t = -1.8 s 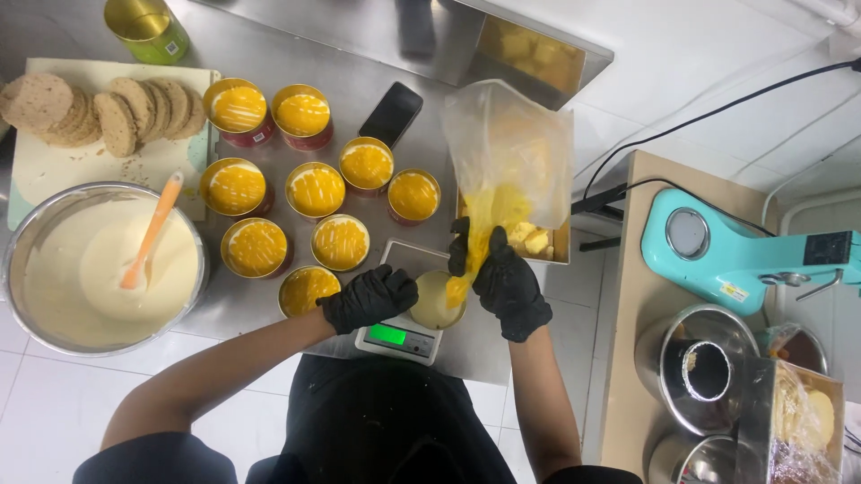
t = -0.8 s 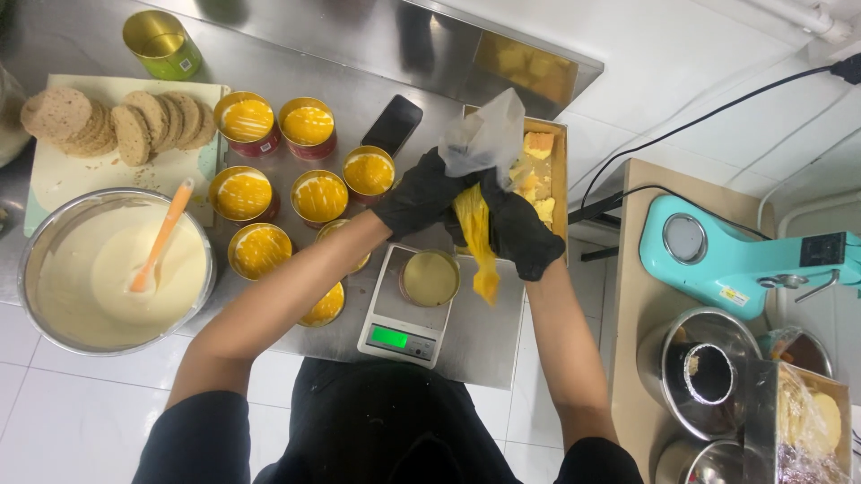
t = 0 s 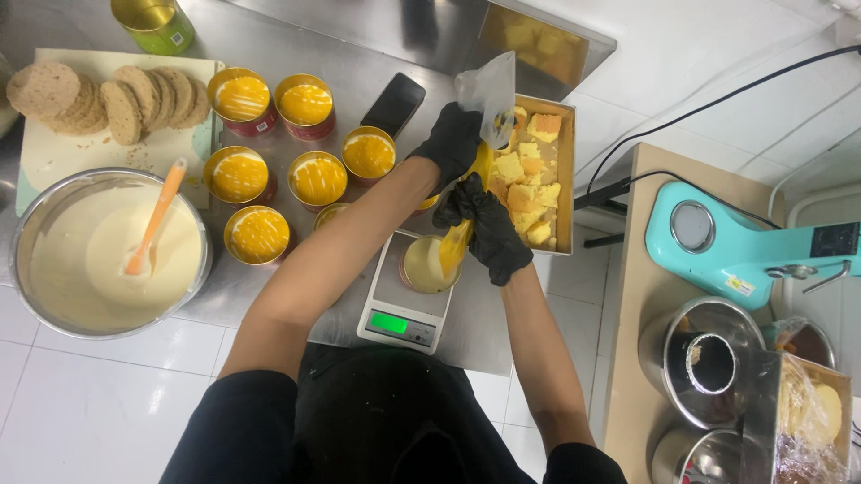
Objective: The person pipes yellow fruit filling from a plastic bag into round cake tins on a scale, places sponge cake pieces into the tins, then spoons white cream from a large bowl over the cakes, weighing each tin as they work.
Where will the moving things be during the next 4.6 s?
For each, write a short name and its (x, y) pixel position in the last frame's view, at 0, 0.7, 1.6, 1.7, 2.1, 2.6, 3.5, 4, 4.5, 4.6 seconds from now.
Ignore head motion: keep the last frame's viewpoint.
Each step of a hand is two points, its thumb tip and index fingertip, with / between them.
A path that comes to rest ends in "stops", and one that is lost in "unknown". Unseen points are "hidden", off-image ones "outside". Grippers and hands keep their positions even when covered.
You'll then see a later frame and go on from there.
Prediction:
clear piping bag of yellow filling: (478, 168) (530, 195) (531, 220) (530, 219) (513, 210) (517, 210) (529, 229) (529, 231) (526, 228) (524, 208)
left hand: (478, 130)/(478, 125) (464, 257)/(442, 254) (414, 335)/(409, 341) (405, 344)/(396, 353) (328, 332)/(337, 322) (333, 323)/(334, 325) stops
right hand: (474, 176)/(465, 201) (491, 199)/(487, 233) (501, 207)/(484, 235) (499, 208)/(484, 239) (469, 203)/(455, 229) (468, 211)/(454, 234) (476, 235)/(465, 246) (478, 236)/(466, 242) (468, 231)/(462, 230) (465, 208)/(461, 206)

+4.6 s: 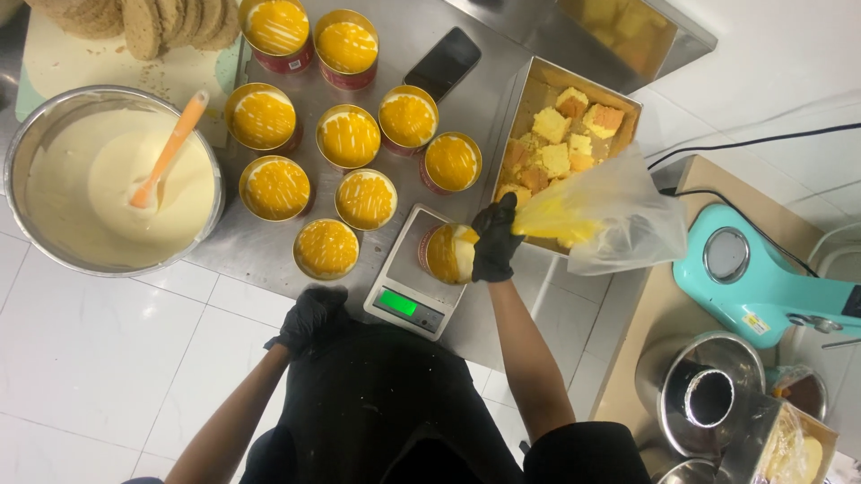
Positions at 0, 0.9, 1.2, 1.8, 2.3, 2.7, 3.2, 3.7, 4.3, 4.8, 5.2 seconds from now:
clear piping bag of yellow filling: (565, 218) (592, 229) (591, 190) (549, 162) (555, 143) (557, 154) (552, 183) (556, 183) (557, 187) (550, 185) (557, 178)
left hand: (342, 299)/(345, 296) (340, 300)/(341, 293) (385, 308)/(393, 291) (524, 179)/(516, 178) (539, 149)/(542, 152) (534, 164)/(542, 152) (525, 200)/(537, 185) (526, 198)/(532, 186) (523, 205)/(529, 189) (519, 202)/(528, 188) (521, 193)/(529, 177)
right hand: (502, 204)/(498, 202) (524, 228)/(515, 246) (519, 219)/(516, 227) (552, 178)/(512, 177) (529, 196)/(507, 197) (504, 211)/(500, 200) (504, 221)/(501, 199) (496, 216)/(501, 194) (495, 217)/(499, 194) (492, 215)/(499, 191) (482, 202)/(499, 180)

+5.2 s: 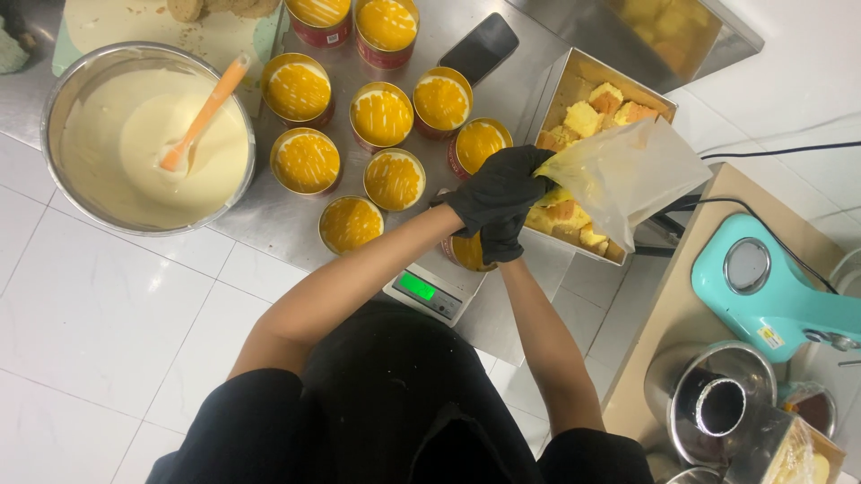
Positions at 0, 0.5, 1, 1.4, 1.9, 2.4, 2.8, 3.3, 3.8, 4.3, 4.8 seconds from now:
clear piping bag of yellow filling: (581, 172) (582, 190) (577, 199) (586, 194) (593, 169) (571, 181) (557, 170) (363, 107) (166, 204) (74, 317) (250, 203)
round red cake tin: (468, 250) (468, 250) (468, 250) (468, 250) (468, 250) (468, 250) (468, 250) (477, 236) (481, 200) (520, 95) (516, 109)
left hand: (549, 182)/(558, 167) (548, 196)/(558, 179) (538, 204)/(553, 190) (549, 197)/(562, 186) (567, 189)/(571, 167) (550, 200)/(545, 183) (539, 184)/(540, 171) (381, 131)/(377, 118) (197, 210)/(196, 183) (128, 309)/(110, 285) (304, 236)/(284, 215)
right hand: (500, 194)/(518, 173) (499, 207)/(515, 184) (501, 217)/(512, 192) (510, 218)/(518, 194) (509, 237)/(512, 218) (485, 240)/(488, 227) (493, 240)/(500, 226) (463, 275)/(519, 211) (467, 230)/(503, 146) (496, 113)/(540, 40) (463, 156)/(457, 129)

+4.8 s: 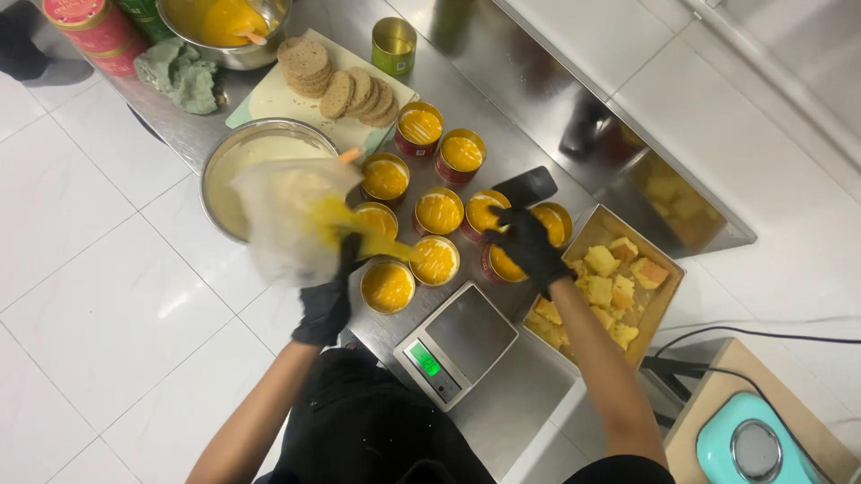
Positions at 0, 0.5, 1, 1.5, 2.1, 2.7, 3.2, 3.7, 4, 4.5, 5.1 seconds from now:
clear piping bag of yellow filling: (320, 222) (460, 205) (461, 202) (471, 139) (478, 150) (485, 158) (463, 145) (432, 171) (429, 163) (439, 119) (415, 98)
left hand: (347, 259)/(340, 239) (438, 224)/(440, 204) (443, 222)/(446, 202) (458, 164)/(453, 139) (456, 172)/(447, 164) (470, 184)/(463, 168) (434, 171)/(431, 143) (402, 198)/(398, 185) (400, 182)/(397, 170) (413, 144)/(408, 133) (403, 128)/(401, 120)
right hand: (489, 239)/(490, 219) (432, 255)/(440, 225) (438, 244)/(443, 215) (462, 195)/(461, 189) (442, 190)/(447, 175) (446, 183)/(451, 172) (419, 204)/(427, 181) (383, 222)/(386, 208) (390, 219)/(399, 198) (389, 161)/(395, 146) (413, 159)/(413, 144)

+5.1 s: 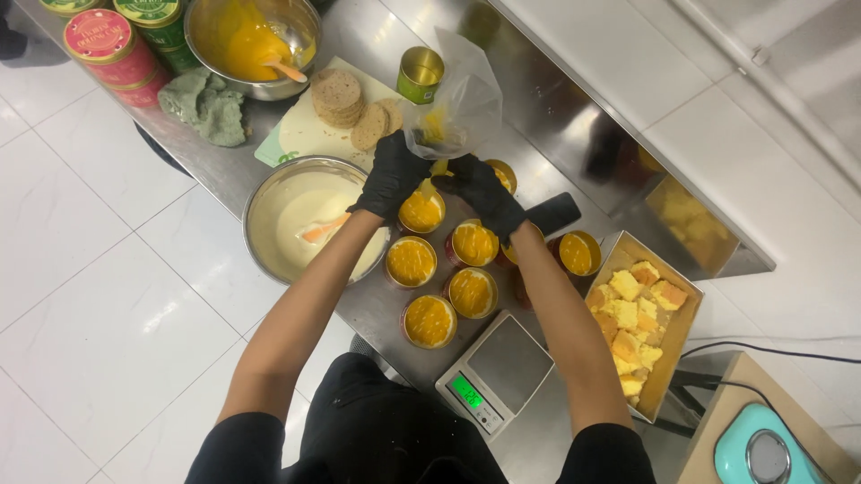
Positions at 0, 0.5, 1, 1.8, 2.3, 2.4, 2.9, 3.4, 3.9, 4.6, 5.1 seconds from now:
clear piping bag of yellow filling: (444, 124) (449, 160) (504, 215) (480, 256) (459, 216) (460, 215) (483, 228) (479, 240) (492, 246) (505, 261) (516, 297)
left hand: (434, 156)/(430, 146) (437, 112)/(455, 113) (478, 175)/(484, 148) (472, 163)/(483, 165) (437, 131)/(443, 132) (436, 130)/(442, 131) (486, 155)/(481, 166) (479, 187)/(480, 182) (486, 190)/(481, 188) (498, 205)/(498, 216) (509, 252)/(521, 234)
right hand: (440, 184)/(440, 169) (457, 193)/(447, 177) (531, 171)/(487, 185) (465, 216)/(450, 220) (459, 235)/(456, 255) (457, 242)/(450, 255) (449, 260)/(445, 256) (438, 273)/(434, 267) (434, 277)/(434, 267) (430, 277)/(436, 257) (476, 277)/(499, 240)

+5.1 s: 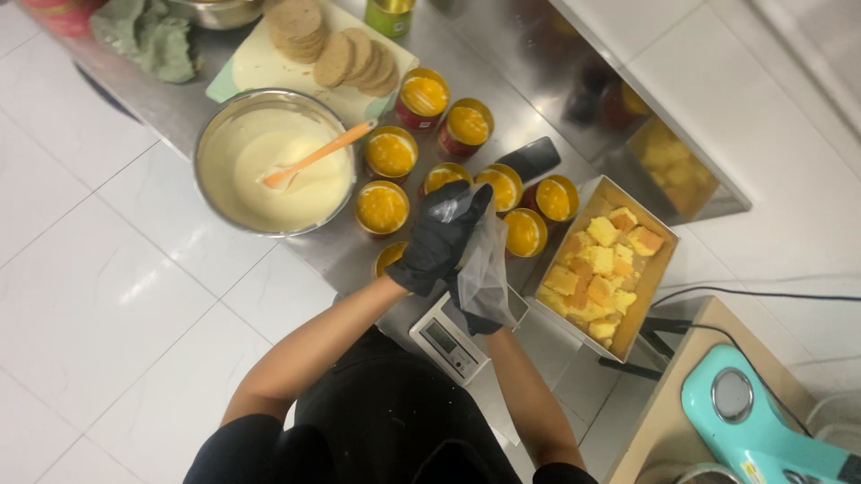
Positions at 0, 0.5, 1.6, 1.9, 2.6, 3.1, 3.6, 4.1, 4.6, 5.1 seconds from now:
clear piping bag of yellow filling: (484, 258) (652, 280) (661, 288) stops
large steel bowl of white cream: (274, 163) (274, 163) (306, 185) (303, 193) (216, 174) stops
round brown sponge slice: (334, 59) (334, 59) (334, 59) (357, 88) (401, 155) (412, 181) (405, 175) (401, 165) stops
left hand: (479, 211)/(492, 191) (379, 313)/(390, 297) (242, 152)/(248, 136) (225, 171)/(246, 174) (163, 259)/(193, 257) (398, 174)/(402, 162) (396, 173)/(399, 154) (383, 154)/(399, 135) (372, 107)/(365, 60) (356, 57)/(354, 51)
right hand: (449, 239)/(473, 199) (646, 270)/(639, 275) (379, 90)/(388, 77) (365, 77)/(381, 74) (422, 156)/(424, 137) (429, 183)/(431, 163) (419, 180)/(427, 167) (400, 175)/(403, 162) (407, 168)/(415, 147) (447, 200)/(455, 184)

